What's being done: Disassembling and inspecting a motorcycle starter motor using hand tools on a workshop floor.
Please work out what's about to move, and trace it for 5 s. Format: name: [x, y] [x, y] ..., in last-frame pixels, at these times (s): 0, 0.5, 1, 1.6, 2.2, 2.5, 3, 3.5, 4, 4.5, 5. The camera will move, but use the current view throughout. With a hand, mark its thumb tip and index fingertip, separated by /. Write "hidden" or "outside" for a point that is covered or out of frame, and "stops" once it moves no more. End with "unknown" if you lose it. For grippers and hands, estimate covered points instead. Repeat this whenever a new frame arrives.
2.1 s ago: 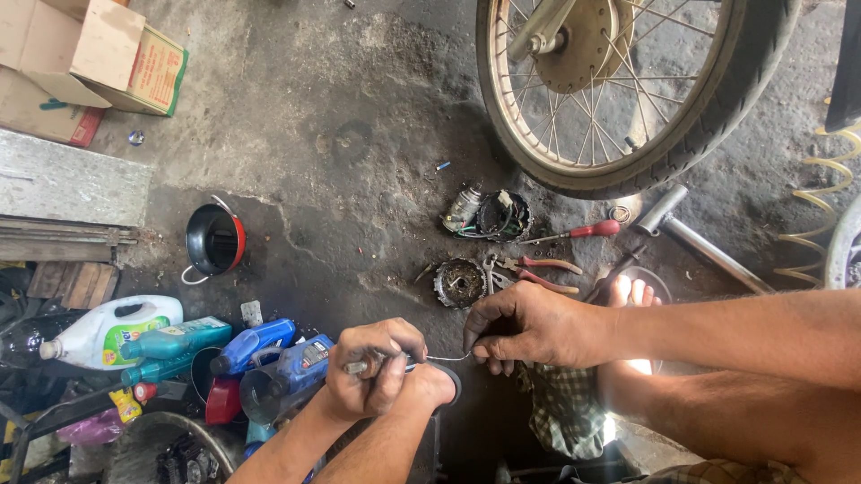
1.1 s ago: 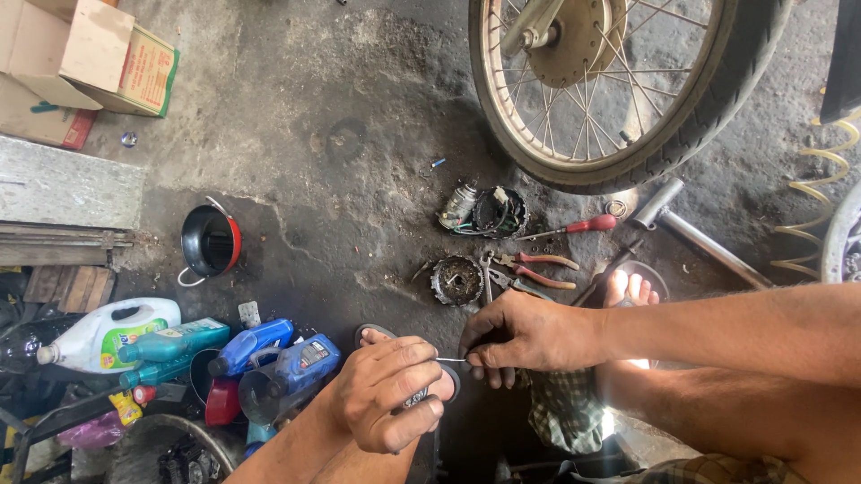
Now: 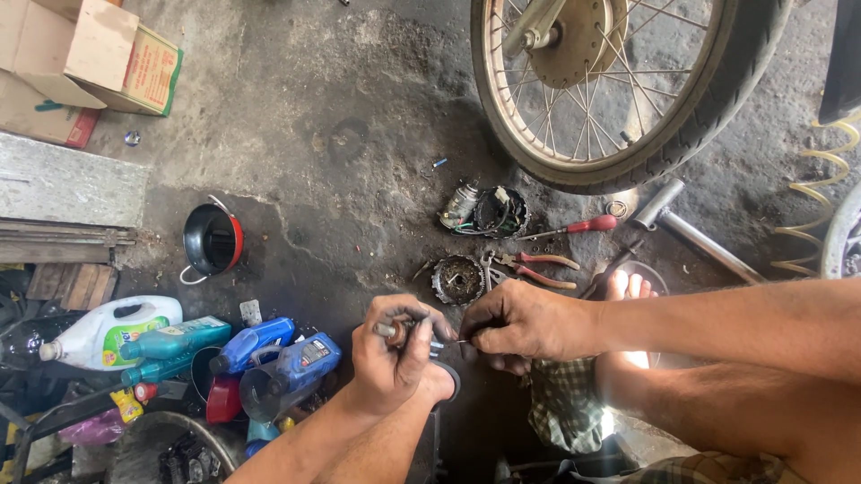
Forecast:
small motor armature: [406, 336] [417, 313] [432, 314] [434, 315] [440, 309] [450, 314] [451, 315] [455, 333] [457, 323] [419, 314] [395, 313]
thin metal wire: [456, 342] [463, 335] [472, 327] [470, 325] [470, 327] [471, 318] hidden hidden hidden [465, 315] [454, 312]
left hand: [425, 322]/[420, 309] [428, 341]/[426, 275] [451, 343]/[440, 295] [447, 339]/[431, 294] [451, 341]/[444, 289] [453, 338]/[452, 291] [441, 309]/[464, 290] [451, 307]/[469, 307] [456, 320]/[467, 298] [457, 335]/[431, 293] [436, 329]/[418, 303]
right hand: [477, 346]/[477, 357] [490, 339]/[481, 347] [490, 336]/[486, 328] [492, 332]/[497, 314] [487, 325]/[489, 306] [483, 328]/[483, 303] [475, 323]/[474, 297] [472, 323]/[476, 304] [474, 315]/[476, 296] [475, 310]/[470, 299] [578, 273]/[575, 263]

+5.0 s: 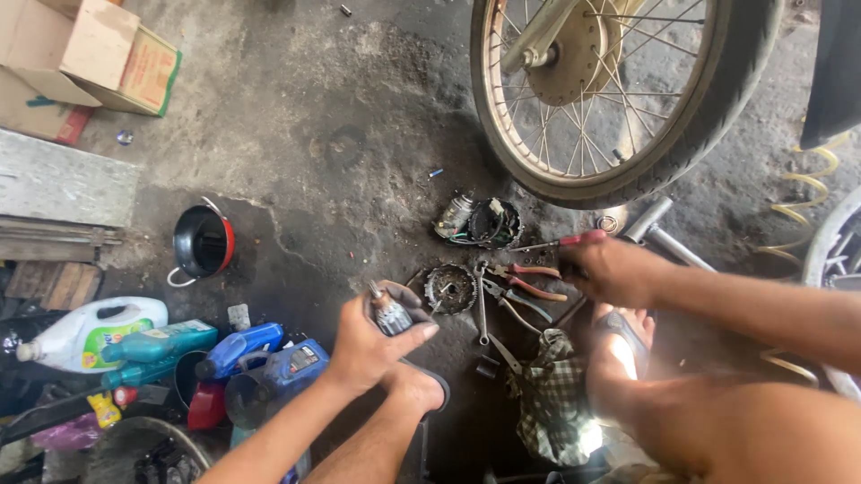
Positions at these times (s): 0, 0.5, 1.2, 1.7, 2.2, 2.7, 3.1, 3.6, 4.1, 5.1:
small motor armature: [389, 313] [395, 321] [402, 303] [415, 306] [406, 301] [441, 314] [427, 306] [434, 310] [416, 298] [431, 302]
red-handled cutting pliers: [518, 276] [518, 272] [481, 288] [477, 276] [474, 274] [491, 251] [497, 275] [488, 292] [471, 286] [493, 270]
left hand: [429, 330]/[412, 304] [433, 332]/[434, 326] [442, 298]/[437, 293] [457, 305]/[446, 289] [450, 288]/[438, 299] [493, 315]/[476, 314] [482, 307]/[460, 299] [481, 306]/[459, 301] [464, 288]/[451, 295] [480, 308]/[468, 303]
right hand: [570, 279]/[567, 269] [532, 290]/[531, 275] [514, 334]/[504, 304] [506, 327]/[496, 296] [495, 327]/[490, 293] [504, 298]/[505, 271] [522, 324]/[519, 295] [513, 343]/[503, 309] [492, 338]/[495, 313] [501, 305]/[506, 298]

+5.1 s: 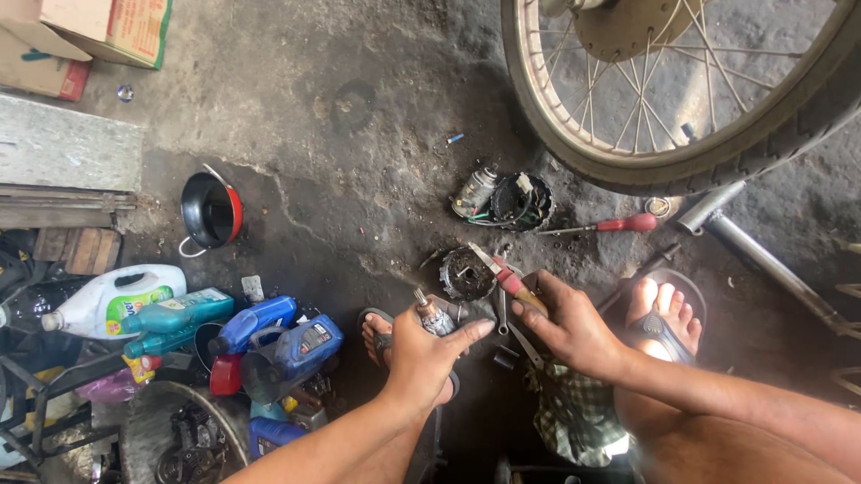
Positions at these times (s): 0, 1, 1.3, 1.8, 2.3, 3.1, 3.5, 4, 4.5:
small motor armature: [433, 317] [465, 348] [465, 349] [456, 324] [455, 330] [449, 321] [454, 328] [463, 327] [462, 307]
red-handled cutting pliers: [507, 278] [507, 268] [511, 270] [521, 265] [516, 271] [531, 264] [529, 266] [520, 274] [523, 260]
left hand: [490, 326]/[476, 319] [508, 371]/[487, 344] [505, 365]/[488, 347] [487, 346]/[481, 326] [487, 348]/[482, 325] [447, 299]/[461, 306] [450, 290]/[463, 308] [454, 292]/[465, 316] [448, 292]/[461, 299]
right hand: [518, 309]/[526, 298] [499, 340]/[499, 295] [504, 339]/[498, 293] [514, 332]/[510, 295] [506, 336]/[503, 303] [520, 334]/[521, 301] [516, 336]/[521, 304] [498, 343]/[500, 311] [501, 326]/[512, 300]

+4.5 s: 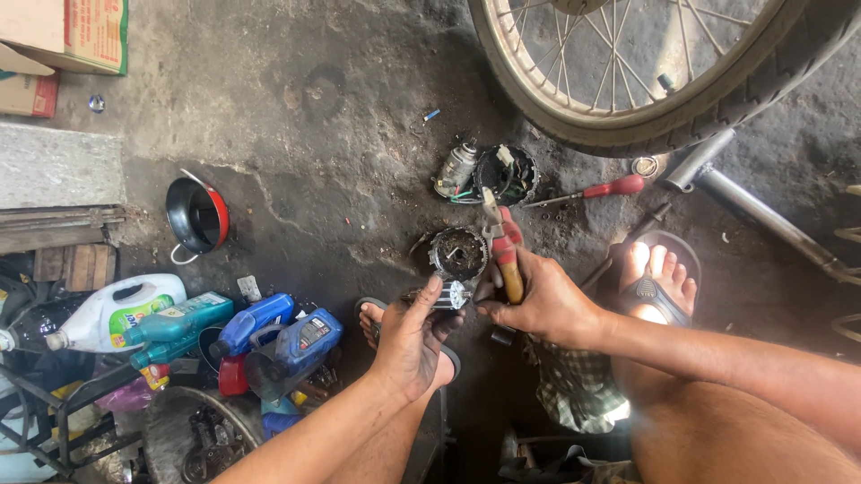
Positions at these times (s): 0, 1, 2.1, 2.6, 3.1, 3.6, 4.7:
small motor armature: [445, 296] [446, 296] [430, 285] [432, 304] [427, 286] [407, 288] [387, 288]
red-handled cutting pliers: [503, 242] [504, 244] [519, 235] [525, 253] [532, 255] [537, 254] [548, 249]
left hand: [429, 283]/[445, 288] [430, 285]/[447, 292] [445, 300]/[434, 273] [405, 291]/[451, 270] [422, 287]/[426, 266] [417, 292]/[411, 274] [348, 261]/[378, 269]
right hand: [486, 312]/[495, 284] [481, 310]/[495, 286] [510, 292]/[536, 277] [525, 299]/[551, 285] [528, 298]/[558, 288] [533, 295]/[564, 287] [543, 289]/[570, 279]

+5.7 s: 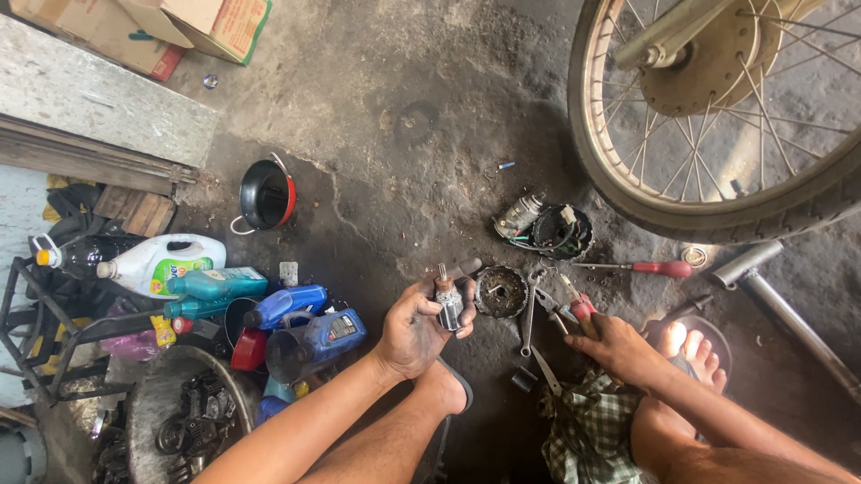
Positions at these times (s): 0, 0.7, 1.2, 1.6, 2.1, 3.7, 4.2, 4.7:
red-handled cutting pliers: [581, 307] [584, 307] [583, 306] [584, 307] [586, 308] [625, 308] [656, 296] [679, 289]
left hand: [433, 306]/[475, 268] [426, 307]/[477, 276] [420, 298]/[467, 282] [419, 294]/[463, 279] [426, 287]/[458, 254] [154, 366]/[162, 352] [455, 274]/[456, 267] [534, 253]/[537, 248]
right hand: [569, 340]/[597, 340] [571, 339]/[598, 340] [572, 337]/[603, 342] [573, 340]/[603, 342] [575, 341]/[601, 344] [614, 335]/[632, 337] [647, 327]/[670, 319] [677, 315]/[678, 289]

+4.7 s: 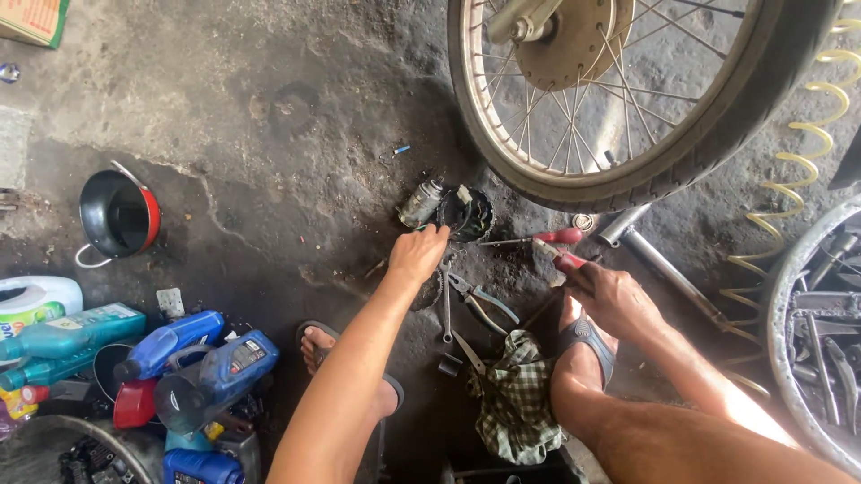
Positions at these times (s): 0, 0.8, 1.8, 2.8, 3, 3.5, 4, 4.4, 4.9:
red-handled cutting pliers: [565, 262] [589, 247] [600, 260] stops
metal starter motor housing: [421, 203] [421, 203] [419, 198] [371, 272] [360, 265] [351, 271] [346, 282] [340, 305] [388, 342]
green cable with white connector: [461, 218] [403, 205] [511, 274] [511, 274] [511, 274] hidden hidden hidden hidden
red-handled screwdriver: [538, 238] [538, 238] [538, 238] hidden hidden [529, 323] [431, 269] [448, 280] [449, 294]
left hand: [434, 243]/[436, 238] [393, 209]/[402, 212] [427, 216]/[402, 187] [334, 252]/[376, 250] [322, 250]/[364, 239] [312, 258]/[354, 239] [315, 277]/[362, 251] [313, 286]/[371, 284] [363, 315]/[427, 326]
right hand: [566, 289]/[565, 263] [603, 271]/[602, 259] [534, 335]/[534, 314] [553, 270]/[533, 250] [555, 308]/[532, 277] [551, 339]/[540, 306] [438, 289]/[453, 270] [442, 308]/[447, 277] [460, 315]/[443, 285]

